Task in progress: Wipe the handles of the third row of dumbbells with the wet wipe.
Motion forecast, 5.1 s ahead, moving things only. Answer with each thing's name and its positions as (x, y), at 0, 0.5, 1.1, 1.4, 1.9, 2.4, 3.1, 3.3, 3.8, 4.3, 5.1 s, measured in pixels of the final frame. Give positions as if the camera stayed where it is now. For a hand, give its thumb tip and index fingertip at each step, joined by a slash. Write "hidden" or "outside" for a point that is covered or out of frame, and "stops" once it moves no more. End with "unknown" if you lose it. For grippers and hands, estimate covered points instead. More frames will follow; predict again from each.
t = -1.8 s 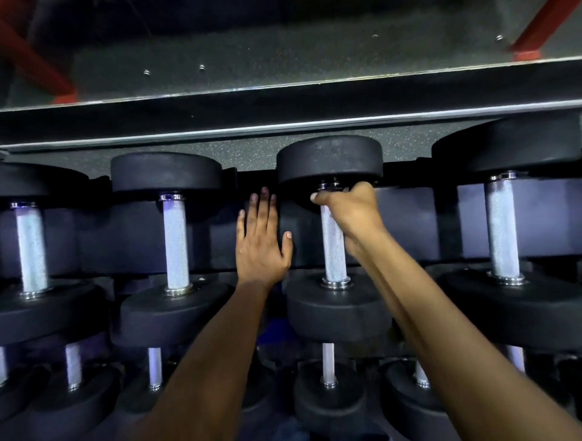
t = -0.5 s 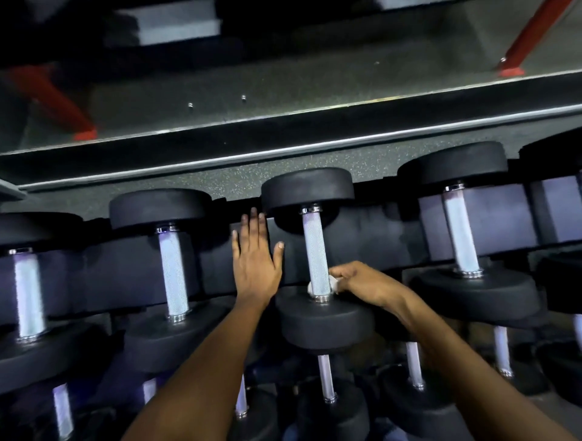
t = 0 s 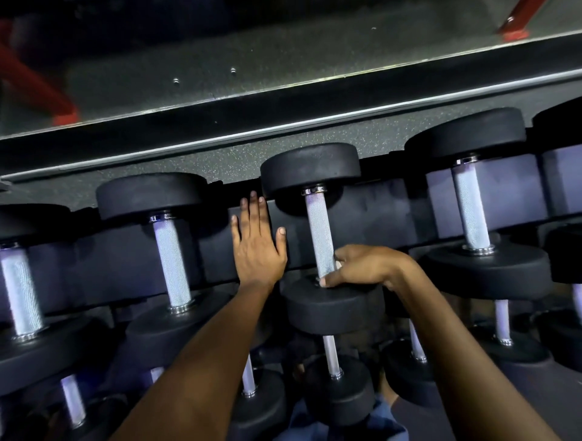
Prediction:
white wet wipe: (337, 266) (339, 269) (310, 277) (354, 251) (310, 271) (336, 259) (351, 255) (303, 263) (303, 235) (303, 208) (312, 247)
right hand: (320, 286)/(323, 281) (339, 273)/(339, 273) (318, 284)/(299, 285) (354, 257)/(340, 245) (336, 282)/(311, 269) (325, 275)/(324, 265) (355, 247)/(355, 255) (319, 261)/(298, 255) (297, 268)/(287, 256) (329, 211)/(314, 214) (302, 260)/(298, 257)

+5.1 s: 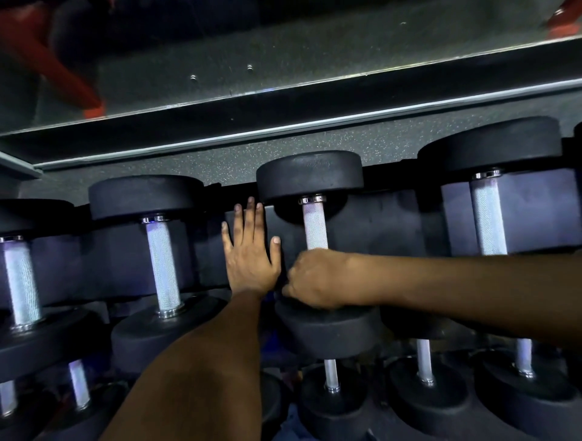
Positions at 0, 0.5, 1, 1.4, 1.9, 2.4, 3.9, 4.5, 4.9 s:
white wet wipe: (305, 260) (309, 285) (303, 213) (335, 227) (308, 265) (337, 253) hidden (292, 210) (284, 211)
right hand: (296, 272)/(294, 267) (334, 274)/(313, 270) (335, 241)/(322, 223) (335, 232)/(317, 223) (326, 261)/(306, 258) (332, 259)/(326, 248) (274, 220)/(320, 204) (308, 213)/(297, 205) (294, 225)/(280, 217)

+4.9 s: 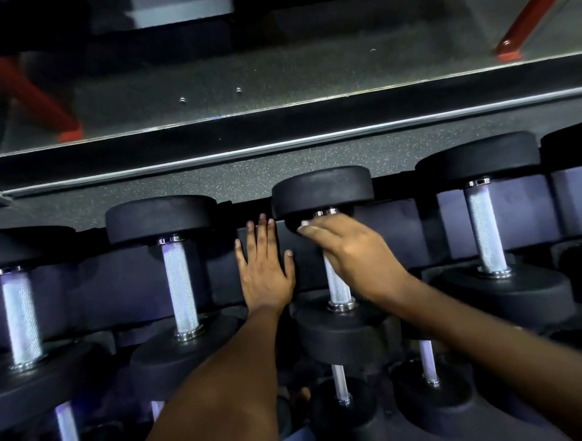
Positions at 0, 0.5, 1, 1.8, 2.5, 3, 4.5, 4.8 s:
white wet wipe: (306, 224) (329, 219) (354, 213) (311, 222) (328, 218) (341, 215) (174, 342) (187, 313)
left hand: (285, 249)/(264, 221) (285, 250)/(264, 222) (284, 249)/(264, 222) (286, 250)/(265, 221) (284, 252)/(263, 223) (284, 251)/(263, 221) (75, 364)/(80, 333) (102, 304)/(89, 274)
right hand: (317, 237)/(301, 230) (332, 257)/(334, 270) (368, 219)/(356, 214) (338, 221)/(327, 215) (317, 224)/(315, 207) (307, 224)/(318, 210) (176, 351)/(164, 340) (187, 315)/(193, 312)

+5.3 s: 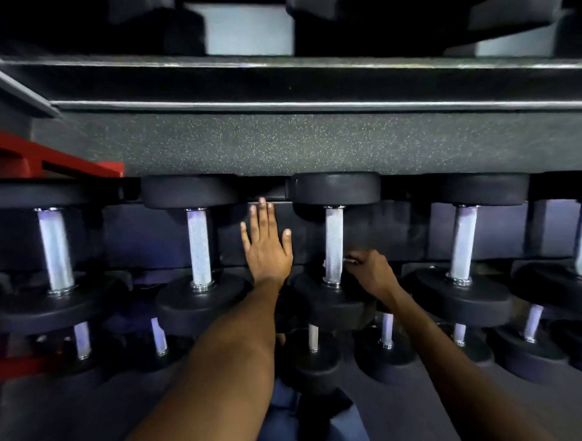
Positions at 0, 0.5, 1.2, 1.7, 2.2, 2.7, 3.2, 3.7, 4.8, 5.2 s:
white wet wipe: (346, 261) (347, 273) (308, 285) (322, 285) (346, 268) (332, 268) hidden hidden hidden hidden
right hand: (340, 263)/(335, 260) (343, 274)/(339, 280) (313, 279)/(305, 278) (339, 290)/(329, 292) (347, 276)/(330, 265) (334, 280)/(329, 268) (308, 265)/(295, 254) (320, 276)/(320, 283) (334, 266)/(330, 264) (315, 253)/(313, 250)

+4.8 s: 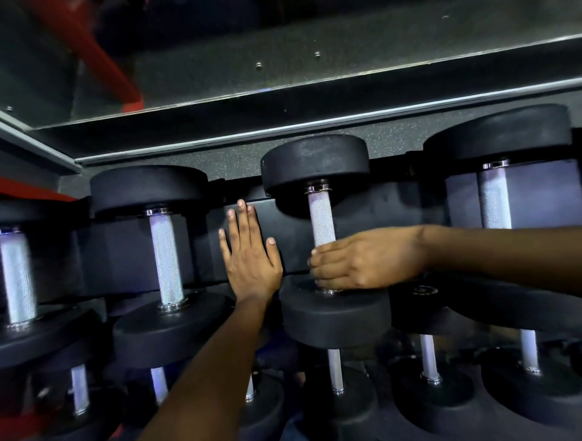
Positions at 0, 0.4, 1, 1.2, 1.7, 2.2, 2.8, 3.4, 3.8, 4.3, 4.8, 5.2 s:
white wet wipe: hidden hidden (337, 207) (344, 260) (343, 202) (336, 265) (359, 210) (343, 199) (332, 191) (283, 206) (297, 202) (307, 199)
right hand: (327, 263)/(326, 264) (304, 251)/(303, 250) (334, 206)/(327, 203) (340, 261)/(326, 264) (337, 215)/(332, 210) (337, 263)/(332, 260) (350, 210)/(352, 210) (289, 221)/(319, 202) (296, 210)/(304, 194) (298, 216)/(285, 209) (309, 210)/(306, 214) (334, 202)/(326, 199)

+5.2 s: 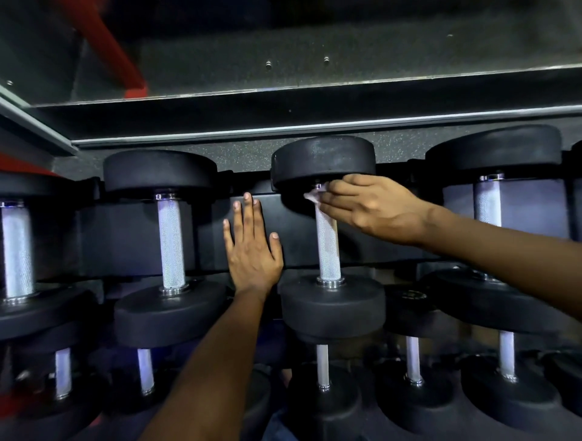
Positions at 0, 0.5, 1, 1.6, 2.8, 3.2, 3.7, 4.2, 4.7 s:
white wet wipe: (315, 195) (308, 196) (327, 192) (350, 187) hidden (351, 226) (396, 340) outside (110, 365)
left hand: (271, 233)/(250, 202) (270, 233)/(248, 202) (271, 233)/(249, 202) (271, 234)/(249, 202) (272, 235)/(251, 203) (269, 230)/(251, 202) (224, 356)/(244, 340) outside outside
right hand: (341, 200)/(332, 198) (333, 196)/(313, 194) (310, 198)/(313, 188) (282, 201)/(326, 190) (307, 197)/(329, 195) (353, 231)/(352, 218) (410, 380)/(395, 329) outside (111, 380)/(112, 350)

